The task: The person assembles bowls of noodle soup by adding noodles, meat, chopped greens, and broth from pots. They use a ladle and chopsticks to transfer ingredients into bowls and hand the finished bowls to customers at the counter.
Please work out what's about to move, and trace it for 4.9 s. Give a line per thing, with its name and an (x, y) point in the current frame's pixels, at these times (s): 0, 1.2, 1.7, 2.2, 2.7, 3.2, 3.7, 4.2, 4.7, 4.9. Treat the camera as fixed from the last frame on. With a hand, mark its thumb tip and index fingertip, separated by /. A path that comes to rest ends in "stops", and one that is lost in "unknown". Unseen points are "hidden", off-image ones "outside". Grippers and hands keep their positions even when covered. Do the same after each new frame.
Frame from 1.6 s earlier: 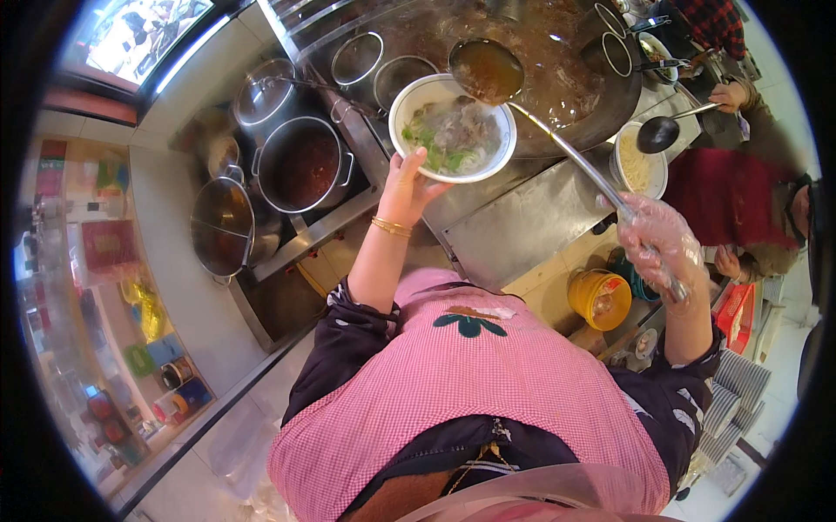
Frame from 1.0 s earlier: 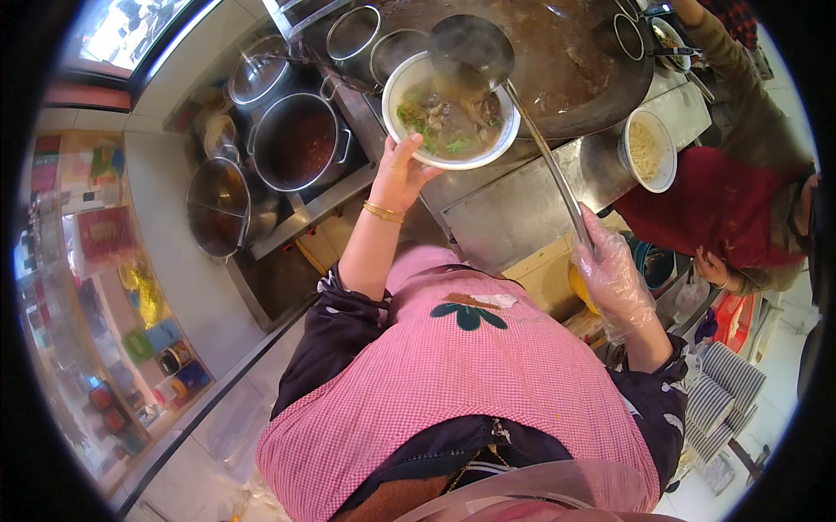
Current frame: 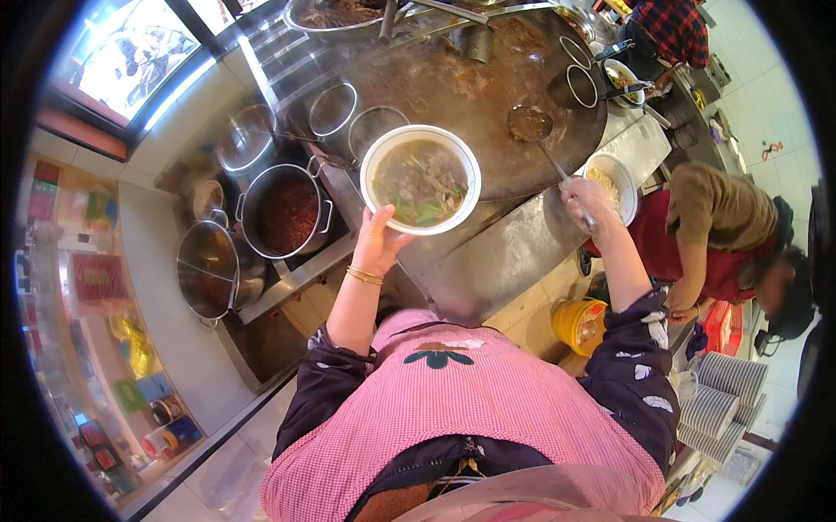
white bowl of beef noodle soup: (421, 180) (372, 232) (285, 305) (320, 421) (411, 518) outside outside outside outside outside
long metal ladle: (551, 159) (422, 247) (261, 295) hidden hidden hidden hidden hidden hidden hidden
left hand: (390, 206)/(390, 190) (342, 268)/(340, 245) (281, 349)/(272, 324) (346, 450)/(337, 437) (443, 520)/(433, 514) outside outside outside outside outside
right hand: (569, 187)/(565, 193) (543, 321)/(530, 285) (421, 283)/(396, 275) (303, 236)/(304, 236) (315, 410)/(313, 408) outside outside outside outside outside

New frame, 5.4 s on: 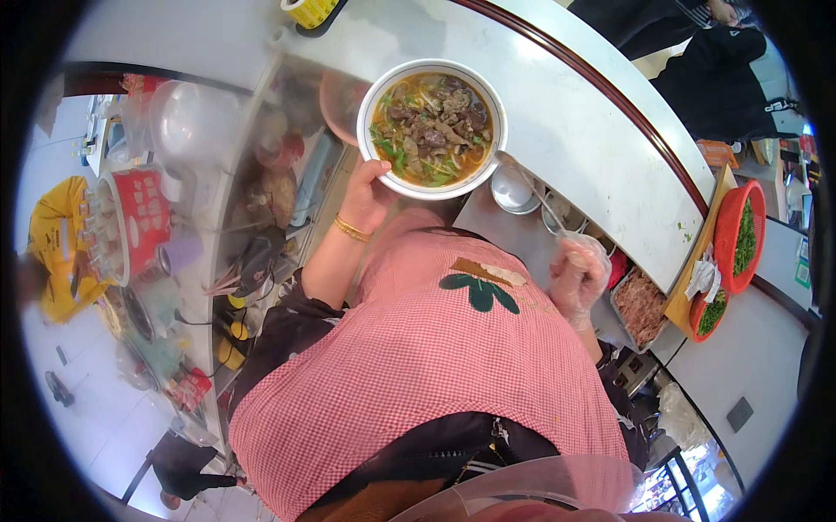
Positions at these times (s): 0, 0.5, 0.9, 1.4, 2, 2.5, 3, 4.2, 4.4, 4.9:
white bowl of beef noodle soup: (432, 129) (440, 72) (428, 26) outside hidden hidden hidden hidden hidden hidden
white bowl of pale noodles: (540, 512) (540, 512) (540, 512) (540, 512) (540, 512) (540, 512) (540, 512) (638, 391) (635, 360) (621, 273)
left hand: (384, 163)/(392, 137) (399, 103)/(408, 85) (395, 51)/(410, 47) outside (731, 241)/(741, 194) (586, 431)/(583, 428) (577, 472)/(574, 468) (592, 391)/(593, 385) (526, 300)/(522, 287) (298, 224)/(296, 228)
right hand: (571, 247)/(564, 243) (549, 234)/(550, 223) (542, 230)/(548, 217) (540, 293)/(539, 286) (565, 374)/(564, 367) (604, 410)/(603, 404) (535, 497)/(532, 493) (641, 392)/(652, 375) (646, 339)/(653, 318) (637, 264)/(638, 233)

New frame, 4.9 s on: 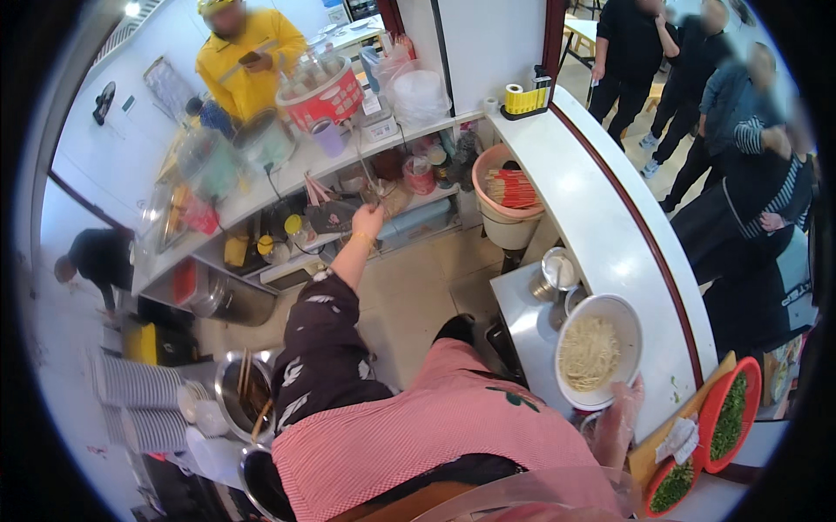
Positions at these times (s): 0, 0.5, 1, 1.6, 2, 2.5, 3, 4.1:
white bowl of pale noodles: (598, 351) (603, 290) (606, 333) (606, 431) (597, 428) (601, 409) (602, 390) (587, 402)
printed paper order receipt: hidden hidden (489, 103) (670, 301) (674, 348) (671, 361) stops
left hand: (383, 204)/(377, 210) (371, 118)/(368, 118) (489, 118)/(483, 93) (646, 323)/(683, 270) (653, 359)/(679, 334) (592, 378)/(598, 375) (582, 353)/(588, 353) (567, 381)/(583, 376)
right hand: (613, 386)/(625, 360) (607, 334)/(624, 320) (602, 375)/(619, 362) (583, 465)/(601, 456) (566, 453)/(581, 452) (573, 432)/(584, 429) (584, 434)/(597, 443) (583, 437)/(583, 437)

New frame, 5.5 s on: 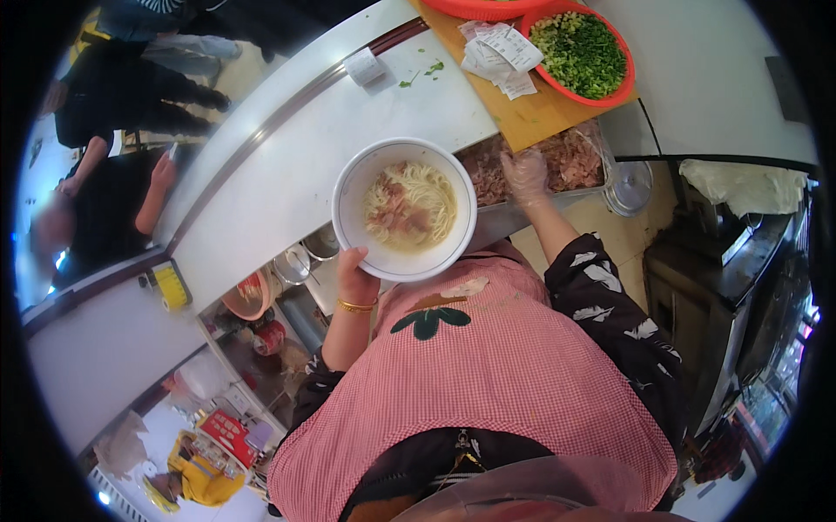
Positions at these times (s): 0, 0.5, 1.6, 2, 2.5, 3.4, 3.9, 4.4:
white bowl of pale noodles: (404, 209) (410, 201) (405, 162) (420, 110) (433, 70) (358, 270) (344, 329) (341, 316)
handful of sliced meat: (397, 209) (407, 204) (406, 161) (416, 111) (432, 69) (357, 265) (343, 322) (341, 313)
handful of chopped greens: hidden hidden hidden hidden outside (356, 271) (344, 329) (340, 320)
left hand: (362, 248)/(365, 216) (370, 241)/(371, 206) (361, 204)/(364, 164) (370, 154)/(378, 119) (388, 113)/(387, 85) (341, 312)/(334, 277) (329, 366)/(330, 343) (324, 349)/(323, 324)
right hand: (502, 155)/(508, 149) (514, 163)/(517, 162) (434, 142)/(441, 137) (480, 6)/outside outside (374, 245)/(357, 231) (338, 264)/(347, 249) (372, 250)/(364, 241)

